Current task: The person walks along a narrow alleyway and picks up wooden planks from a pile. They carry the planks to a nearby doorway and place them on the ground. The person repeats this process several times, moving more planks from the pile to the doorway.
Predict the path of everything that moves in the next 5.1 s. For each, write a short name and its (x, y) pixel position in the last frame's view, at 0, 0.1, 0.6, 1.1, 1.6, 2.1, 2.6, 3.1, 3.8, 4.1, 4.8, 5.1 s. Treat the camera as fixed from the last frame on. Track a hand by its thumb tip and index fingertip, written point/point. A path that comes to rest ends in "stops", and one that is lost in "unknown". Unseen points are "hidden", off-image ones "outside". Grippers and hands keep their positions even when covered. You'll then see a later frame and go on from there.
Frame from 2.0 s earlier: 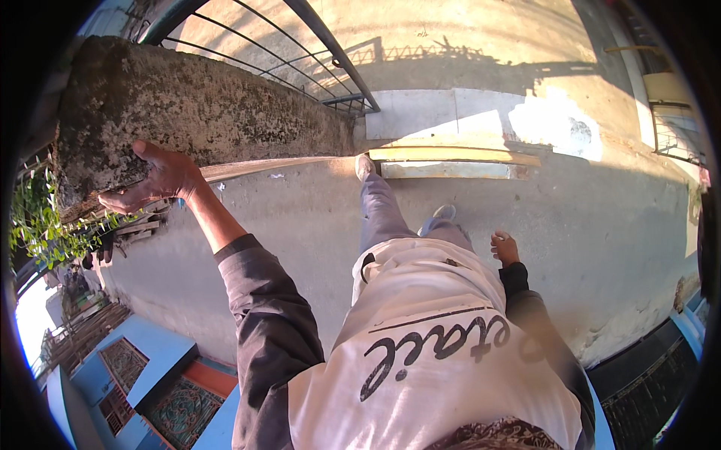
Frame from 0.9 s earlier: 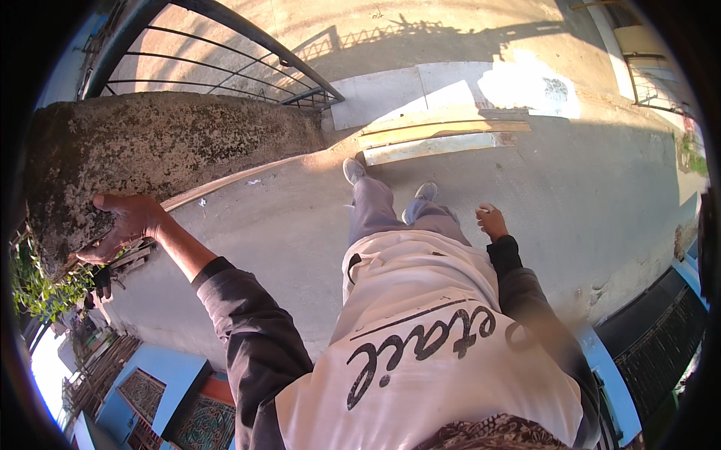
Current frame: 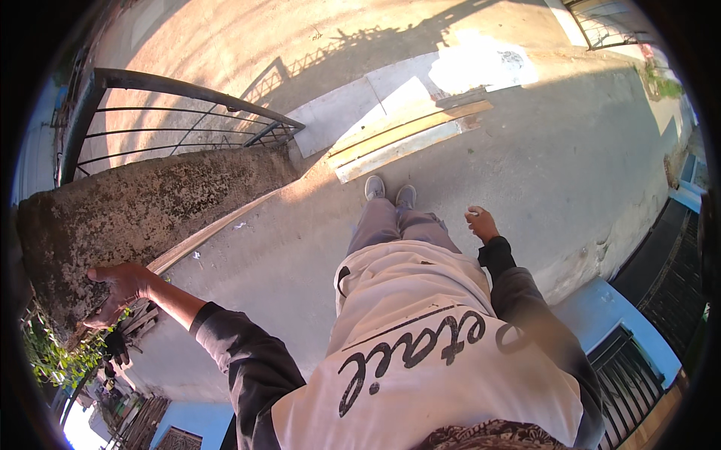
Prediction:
left hand: (92, 262)/(86, 318) (93, 263)/(86, 319) (92, 265)/(86, 319) (93, 268)/(87, 322) (91, 266)/(86, 319) (93, 268)/(87, 323) (93, 266)/(88, 322) (98, 261)/(91, 319) (111, 244)/(86, 298) (139, 313)/(102, 312) (281, 324)/(288, 320) (267, 322)/(272, 319)
right hand: (465, 214)/(468, 210) (466, 213)/(468, 209) (457, 211)/(460, 207) (453, 206)/(455, 201) (459, 210)/(461, 206) (454, 208)/(457, 204) (458, 177)/(458, 172) (464, 186)/(465, 182) (351, 181)/(352, 175) (278, 234)/(279, 231) (200, 300)/(200, 294) (199, 305)/(199, 299)

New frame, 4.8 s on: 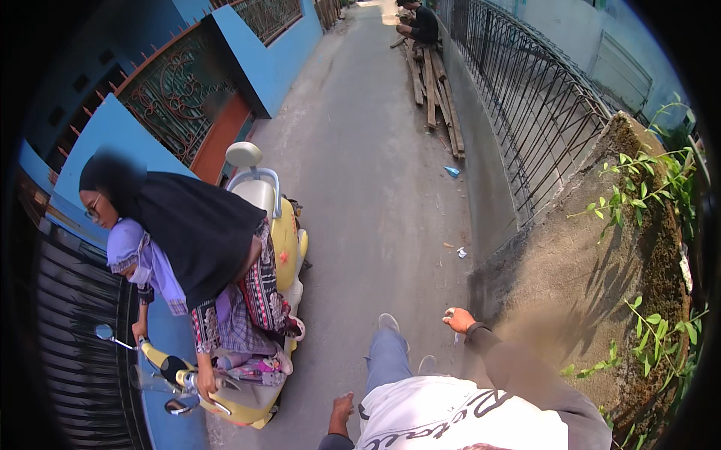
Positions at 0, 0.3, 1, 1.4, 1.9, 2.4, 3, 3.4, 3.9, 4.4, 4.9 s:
left hand: (355, 393)/(354, 396) (360, 357)/(359, 360) (322, 185)/(321, 192) (329, 169)/(327, 176) (316, 80)/(315, 87) (340, 78)/(339, 81) (329, 47)/(328, 50) (341, 37)/(340, 40) (346, 34)/(345, 37) (351, 18)/(350, 21) (357, 23)/(357, 26)
right hand: (443, 320)/(446, 315) (434, 293)/(437, 290) (440, 203)/(448, 207) (395, 98)/(399, 101) (403, 96)/(407, 100) (395, 56)/(398, 58) (377, 41)/(380, 43) (378, 33)/(381, 35) (380, 26)/(382, 28) (386, 26)/(388, 28) (395, 16)/(396, 17)

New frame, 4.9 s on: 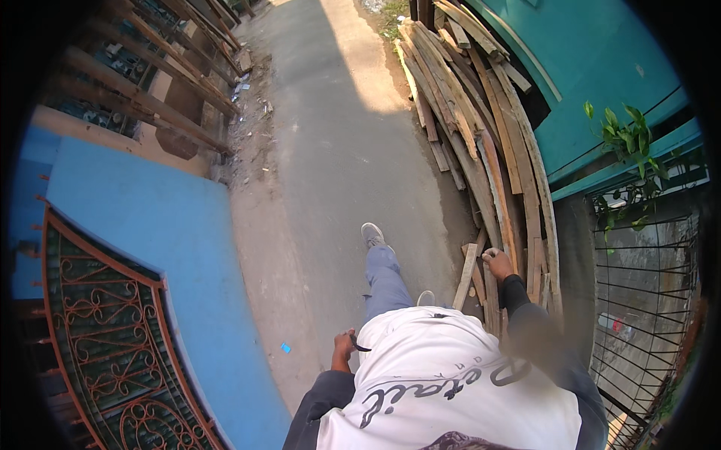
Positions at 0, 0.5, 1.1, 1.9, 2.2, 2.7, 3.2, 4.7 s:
long tan wooden plank: (453, 90) (453, 90) (453, 90) (453, 90) (453, 90) (453, 90) (453, 90) (437, 67)
left hand: (354, 330)/(354, 330) (314, 207)/(314, 214) (312, 178)/(311, 187) (318, 79)/(316, 87) (334, 47)/(331, 55) (360, 57)/(356, 64) (376, 53)/(372, 61) (337, 89)/(333, 96)
right hand: (482, 259)/(484, 259) (468, 231)/(468, 234) (430, 142)/(435, 147) (421, 93)/(424, 98) (410, 95)/(411, 102) (425, 100)/(428, 107) (439, 108)/(437, 114) (451, 92)/(462, 93)

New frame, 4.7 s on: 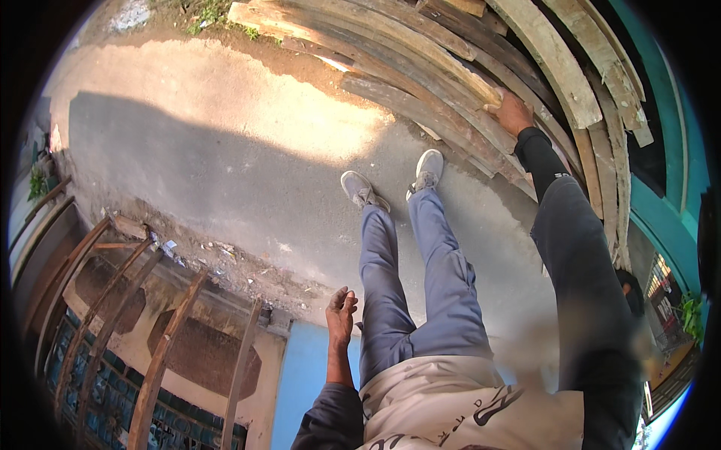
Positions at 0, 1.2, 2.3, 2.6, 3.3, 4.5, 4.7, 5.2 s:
long tan wooden plank: (400, 36) (400, 61) hidden outside outside stops
left hand: (352, 294)/(347, 288) (363, 272)/(357, 266) (361, 252)/(357, 244) (360, 261)/(356, 254) (360, 264)/(357, 258) (351, 254)/(373, 239) (345, 252)/(368, 237) (341, 247)/(365, 233)
right hand: (488, 109)/(498, 89) (485, 144)/(495, 123) unknown

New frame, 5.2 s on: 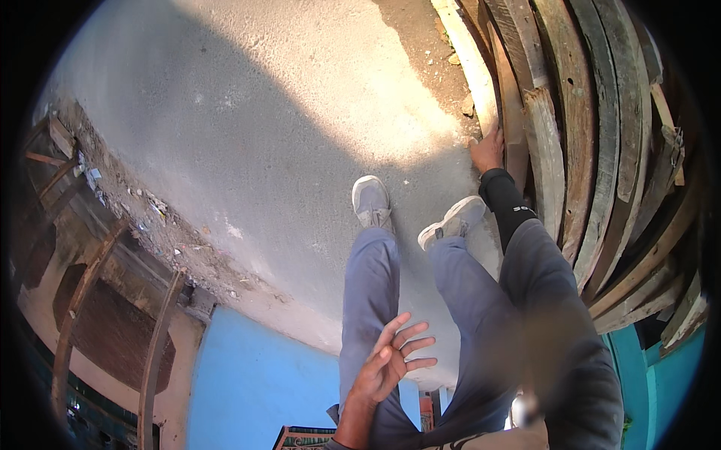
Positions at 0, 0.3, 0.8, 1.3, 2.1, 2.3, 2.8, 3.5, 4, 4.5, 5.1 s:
long gray weathered plank: (520, 78) (520, 78) (520, 78) (520, 78) (520, 78) (520, 78) (513, 90) (552, 126) (566, 199) hidden hidden
left hand: (386, 345)/(408, 314) (395, 336)/(413, 307) (398, 323)/(410, 299) (373, 330)/(378, 306) (360, 344)/(352, 318) (372, 345)/(359, 316) (481, 286)/(457, 260) (570, 238)/(542, 214) (559, 337)/(531, 294) (559, 358)/(522, 310) (525, 355)/(463, 288)
right hand: (473, 139)/(500, 119) (445, 143)/(464, 118) (596, 169)/(616, 160) (595, 196)/(621, 186) (570, 239)/(587, 227) (575, 245)/(592, 231) (576, 252)/(600, 232) (594, 266)/(604, 239) (575, 345)/(582, 313) (616, 423)/(637, 388) unknown

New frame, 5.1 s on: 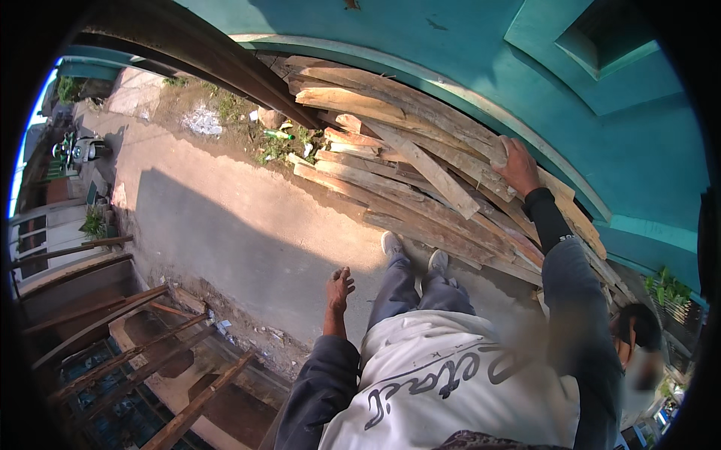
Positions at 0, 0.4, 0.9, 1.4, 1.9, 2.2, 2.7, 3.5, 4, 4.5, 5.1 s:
long gray weathered plank: (422, 107) (447, 105) (459, 113) (477, 122) (477, 122) (477, 122) (477, 122) hidden hidden hidden hidden
short wide brown plank: hidden hidden hidden hidden (421, 215) (421, 215) (421, 215) (421, 215) (420, 216) (406, 220) (411, 214)
short pale wooden plank: (366, 166) (366, 166) (366, 166) (366, 166) (366, 166) (366, 166) (366, 166) (366, 166) (380, 180) (372, 190) (380, 178)
left hand: (347, 268)/(345, 269) (365, 286)/(361, 286) (372, 272)/(367, 273) (386, 259)/(380, 258) (386, 246)/(380, 245) (379, 251)/(374, 251) (395, 239)/(393, 243) (392, 205)/(380, 213) (396, 204)/(385, 207) (384, 210)/(379, 213) (392, 207)/(386, 210)
right hand: (497, 166)/(505, 138) (498, 145)/(504, 122) (505, 150)/(508, 130) (486, 265)/(489, 250) (502, 290)/(506, 285) (479, 287)/(483, 283) (450, 249)/(456, 243) (438, 219)/(442, 199) (440, 220)/(442, 203) (438, 231)/(441, 209) (448, 228)/(450, 210)

